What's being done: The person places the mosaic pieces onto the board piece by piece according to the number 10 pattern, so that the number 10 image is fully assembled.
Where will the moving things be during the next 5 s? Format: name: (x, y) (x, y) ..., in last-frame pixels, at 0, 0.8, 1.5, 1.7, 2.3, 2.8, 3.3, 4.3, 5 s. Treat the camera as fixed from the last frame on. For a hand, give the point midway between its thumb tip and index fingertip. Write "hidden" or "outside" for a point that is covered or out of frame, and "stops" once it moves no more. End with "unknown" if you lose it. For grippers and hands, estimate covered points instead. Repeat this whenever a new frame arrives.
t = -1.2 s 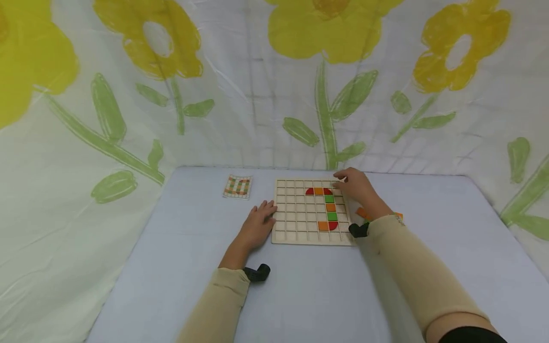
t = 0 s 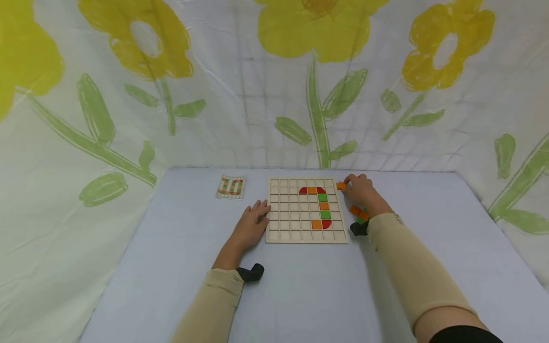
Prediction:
red quarter-circle tile: hidden (376, 231) (376, 231) (376, 231) (376, 231) (373, 227) (360, 225) (305, 223) (305, 223)
right hand: (341, 187) (368, 192) (377, 211) (377, 212) (375, 215) (371, 232) (358, 229) (303, 223) (301, 225)

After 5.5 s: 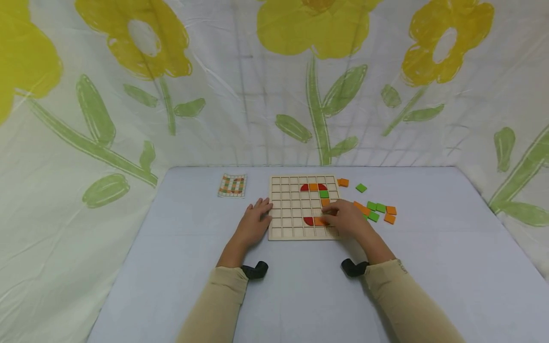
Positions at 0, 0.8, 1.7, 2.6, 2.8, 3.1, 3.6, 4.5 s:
green square tile: (362, 218) (362, 218) (362, 218) (331, 210) (314, 212) (307, 212) stops
right hand: (319, 216) (363, 209) (358, 218) (328, 211) (311, 213) (303, 214) (304, 212) (354, 197)

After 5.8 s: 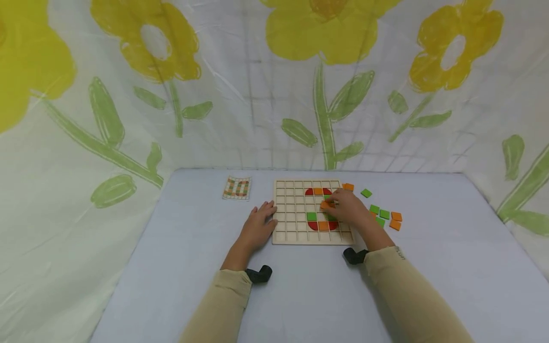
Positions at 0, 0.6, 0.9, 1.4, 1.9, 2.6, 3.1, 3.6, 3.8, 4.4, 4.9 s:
orange square tile: (325, 206) (311, 207) stops
green square tile: (366, 193) (366, 193) (366, 193) (366, 193) (366, 193) (365, 194) (353, 185) (314, 199) (310, 199) stops
right hand: (321, 206) (307, 208) (306, 208) (314, 204) (355, 189) (364, 196) (351, 187) (312, 199) (309, 200) (308, 201) (317, 193)

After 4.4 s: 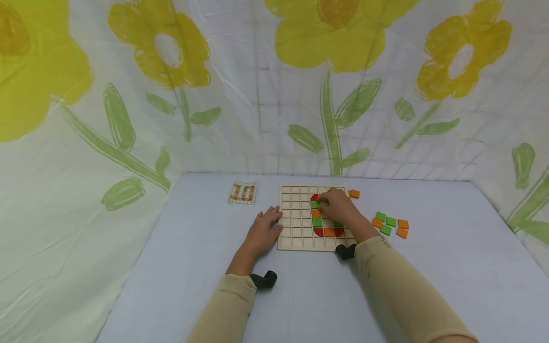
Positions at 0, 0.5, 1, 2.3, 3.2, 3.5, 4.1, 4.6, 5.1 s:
orange square tile: (354, 193) (354, 193) (354, 193) (291, 189) (285, 196) stops
right hand: (313, 206) (323, 199) (354, 192) (289, 191) (289, 192) (319, 182) (350, 192) (354, 195) (371, 209)

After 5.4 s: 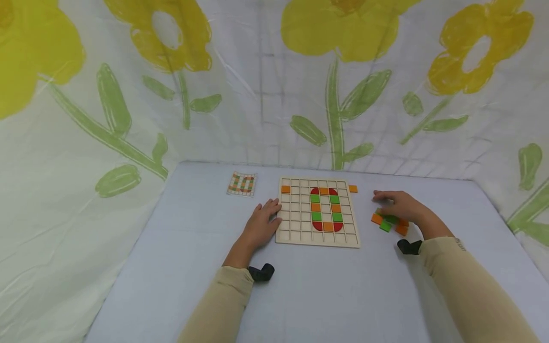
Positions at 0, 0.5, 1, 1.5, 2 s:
green square tile: (380, 212) (378, 207) (377, 207) (376, 207) (365, 194)
right hand: (370, 207) (370, 205) (371, 209) (370, 207) (363, 197)

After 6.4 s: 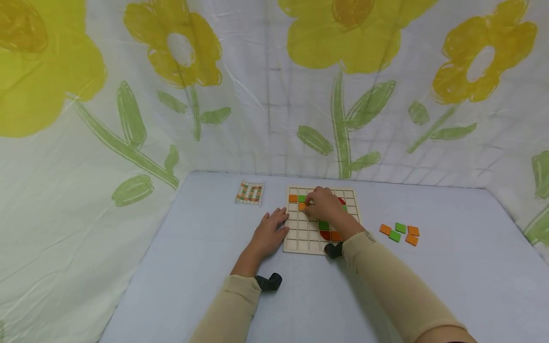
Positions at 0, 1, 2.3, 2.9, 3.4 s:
green square tile: (401, 228) hidden (400, 227) (340, 212) (306, 214)
right hand: (301, 209) (367, 201) (398, 227) (338, 213) (302, 215)

